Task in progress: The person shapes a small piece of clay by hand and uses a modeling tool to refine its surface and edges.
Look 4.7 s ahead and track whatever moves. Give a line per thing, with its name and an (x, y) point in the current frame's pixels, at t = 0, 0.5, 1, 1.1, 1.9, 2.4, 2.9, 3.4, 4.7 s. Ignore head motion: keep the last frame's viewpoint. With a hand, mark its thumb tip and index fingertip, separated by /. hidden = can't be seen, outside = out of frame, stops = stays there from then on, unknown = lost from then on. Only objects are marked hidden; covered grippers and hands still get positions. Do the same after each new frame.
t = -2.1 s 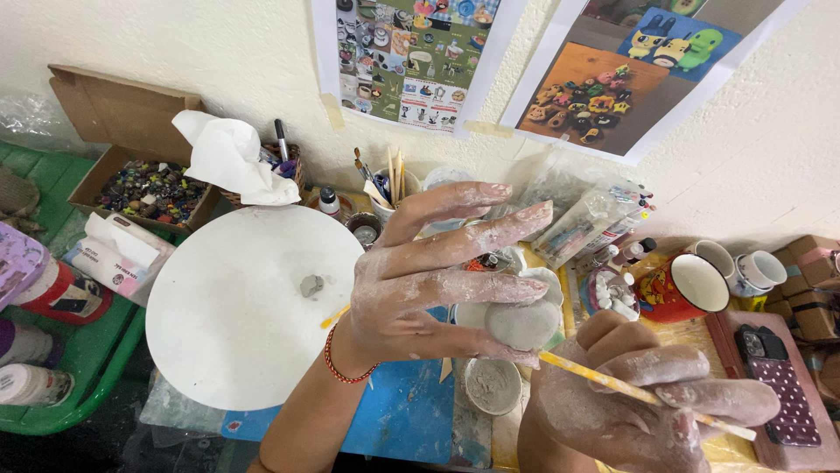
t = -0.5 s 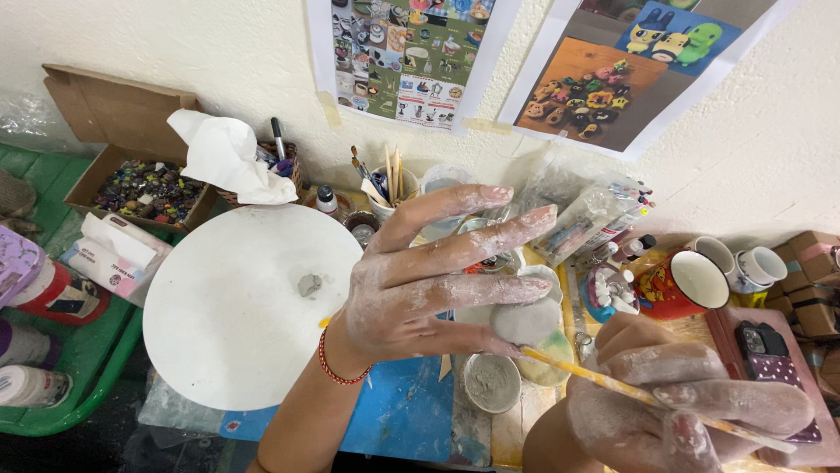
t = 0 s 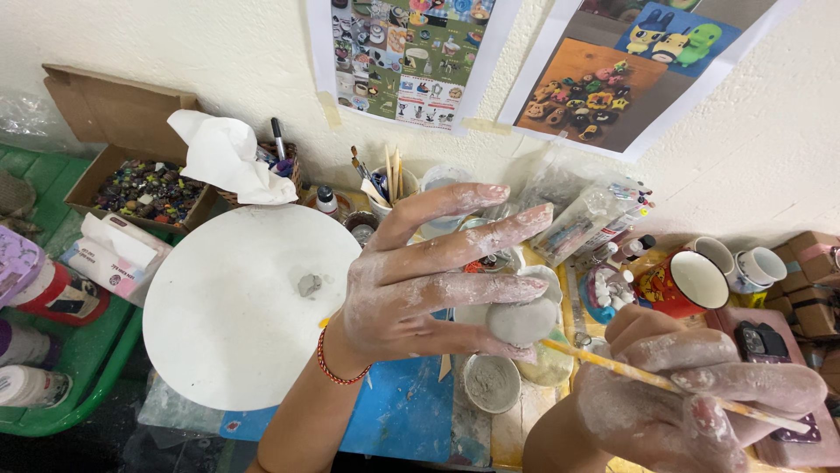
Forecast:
small grey clay disc: (521, 319) (521, 319) (524, 320) (524, 320) (527, 318) (526, 312) (524, 342) (522, 345) (529, 336)
thin yellow modeling brush: (672, 385) (675, 379) (677, 379) (673, 386) (661, 393) (713, 356) (705, 331) (652, 348) (638, 399)
left hand: (525, 359)/(533, 285) (522, 361)/(531, 287) (521, 362)/(532, 287) (523, 360)/(534, 286) (521, 357)/(537, 286) (530, 351)/(535, 280) (515, 384)/(540, 306) (508, 392)/(534, 312) (509, 379)/(537, 313)
right hand: (718, 409)/(708, 375) (727, 401)/(716, 364) (726, 389)/(723, 359) (718, 395)/(720, 366) (706, 403)/(711, 373) (771, 368)/(724, 355) (755, 354)/(754, 339) (665, 355)/(657, 329) (745, 424)/(706, 374)

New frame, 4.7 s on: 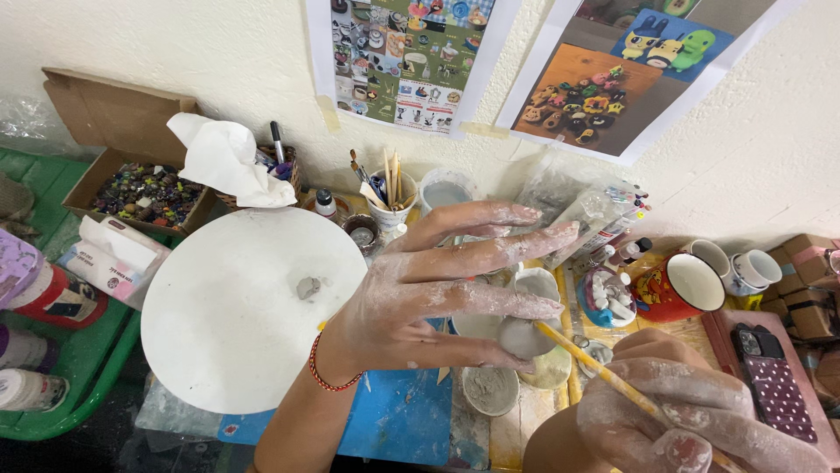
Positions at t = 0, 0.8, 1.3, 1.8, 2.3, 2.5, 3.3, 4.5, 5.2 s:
small grey clay disc: (528, 335) (529, 332) (531, 331) (530, 332) (531, 335) (531, 334) (536, 333) (536, 300) (536, 313)
thin yellow modeling brush: (637, 398) (643, 394) (682, 393) (673, 385) (683, 386) (689, 400) (697, 392) (608, 376) (648, 388)
left hand: (508, 378)/(536, 312) (508, 376)/(535, 312) (512, 375)/(541, 309) (512, 374)/(537, 314) (513, 374)/(541, 307) (511, 376)/(542, 311) (518, 373)/(548, 309) (543, 314)/(553, 273) (531, 338)/(554, 289)
right hand: (743, 422)/(704, 372) (734, 414)/(701, 379) (731, 403)/(707, 369) (724, 398)/(698, 365) (742, 398)/(702, 363) (741, 410)/(696, 372) (740, 400)/(699, 371) (652, 427)/(656, 399) (712, 423)/(678, 386)

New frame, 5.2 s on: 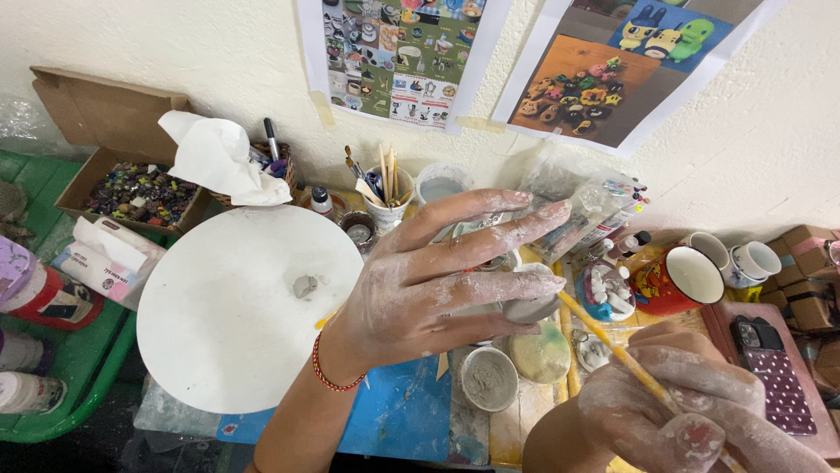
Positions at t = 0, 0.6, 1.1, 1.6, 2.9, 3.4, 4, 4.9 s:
small grey clay disc: (532, 306) (531, 308) (533, 311) (531, 322) stops
thin yellow modeling brush: (646, 381) (642, 384) (671, 390) (668, 359) (680, 359) (657, 344) (690, 357) (680, 343)
left hand: (527, 332)/(549, 282) (525, 340)/(550, 287) (524, 342)/(549, 287) (529, 347)/(553, 302) (526, 342)/(552, 291) (525, 352)/(546, 298) (517, 357)/(539, 298) (520, 352)/(549, 298)
right hand: (710, 415)/(676, 378) (721, 419)/(689, 385) (734, 405)/(698, 367) (728, 357)/(720, 349) (736, 366)/(726, 349) (718, 346)/(710, 324) (752, 359)/(735, 335) (746, 345)/(721, 322)

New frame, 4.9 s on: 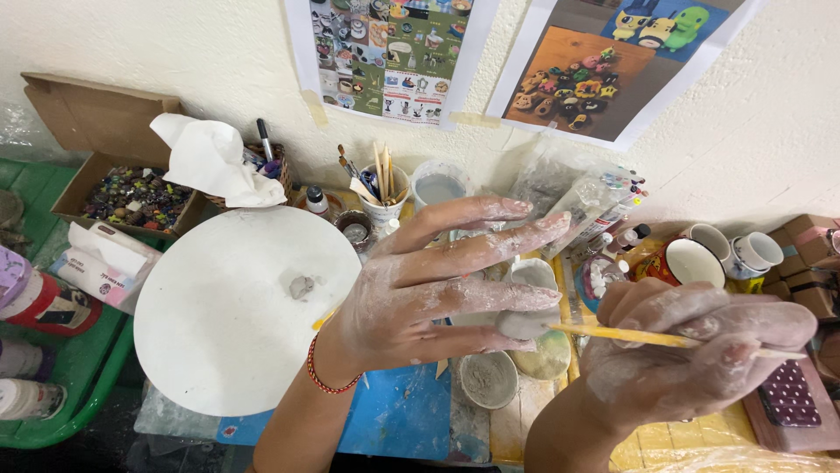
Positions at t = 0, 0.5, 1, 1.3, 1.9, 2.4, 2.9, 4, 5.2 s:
small grey clay disc: (528, 322) (529, 322) (512, 357) (481, 387) (472, 397) (471, 387) (473, 382) (479, 360) (482, 351)
thin yellow modeling brush: (676, 340) (688, 325) (688, 305) (631, 285) (621, 282) (667, 320) (661, 335) (620, 342) (625, 337)
left hand: (516, 351)/(543, 297) (517, 356)/(537, 300) (492, 402)/(528, 321) (451, 440)/(503, 354) (445, 451)/(498, 364) (438, 448)/(491, 357) (439, 444)/(493, 352) (462, 409)/(498, 319) (469, 404)/(501, 317)
right hand: (741, 342)/(716, 319) (752, 324)/(724, 307) (746, 315)/(719, 291) (677, 276)/(654, 267) (660, 285)/(641, 269) (712, 336)/(703, 302) (715, 364)/(697, 323) (660, 368)/(668, 343) (671, 365)/(678, 330)

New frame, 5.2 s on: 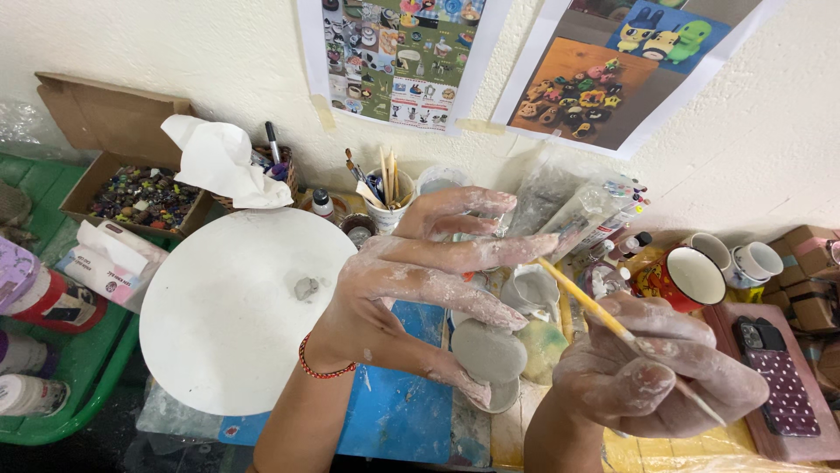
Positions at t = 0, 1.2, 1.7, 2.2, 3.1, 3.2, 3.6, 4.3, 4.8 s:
small grey clay disc: (488, 351) (525, 337) (527, 340) (530, 333) (529, 341) (529, 339) (525, 334) (523, 330) (527, 336)
thin yellow modeling brush: (629, 339) (653, 354) (678, 361) (663, 371) (678, 349) (682, 351) (662, 378) (687, 379) (659, 333)
left hand: (475, 403)/(508, 317) (508, 381)/(535, 306) (510, 383)/(536, 310) (508, 372)/(530, 311) (511, 381)/(538, 315) (509, 380)/(536, 313) (504, 369)/(532, 311) (511, 372)/(534, 307) (507, 379)/(536, 311)
right hand: (674, 367)/(680, 333) (704, 370)/(717, 335) (736, 400)/(692, 366) (705, 401)/(753, 371) (746, 436)/(688, 351) (748, 438)/(694, 356) (717, 405)/(726, 364) (761, 412)/(702, 374) (705, 330)/(695, 320)

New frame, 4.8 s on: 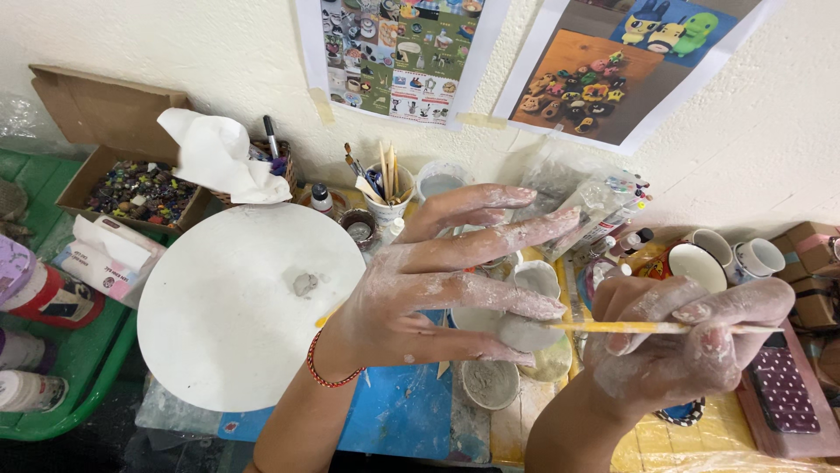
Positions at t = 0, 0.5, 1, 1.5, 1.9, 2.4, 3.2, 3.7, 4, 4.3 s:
small grey clay disc: (530, 330) (526, 334) (530, 346) (531, 367) (530, 351) (531, 325) (527, 329) stops
thin yellow modeling brush: (663, 327) (672, 339) (650, 327) (659, 347) (682, 339) (677, 353) (693, 347) (668, 352) (687, 353) (662, 351)
left hand: (509, 373)/(539, 305) (508, 374)/(535, 307) (501, 390)/(538, 318) (500, 404)/(550, 342) (497, 391)/(544, 323) (507, 375)/(541, 299) (500, 379)/(539, 301) stops
right hand: (710, 324)/(700, 314) (734, 341)/(724, 309) (700, 333)/(699, 302) (716, 349)/(715, 319) (746, 350)/(738, 316) (714, 371)/(709, 353) (763, 413)/(715, 346) (719, 363)/(728, 342) (731, 383)/(711, 347) (726, 369)/(717, 332)

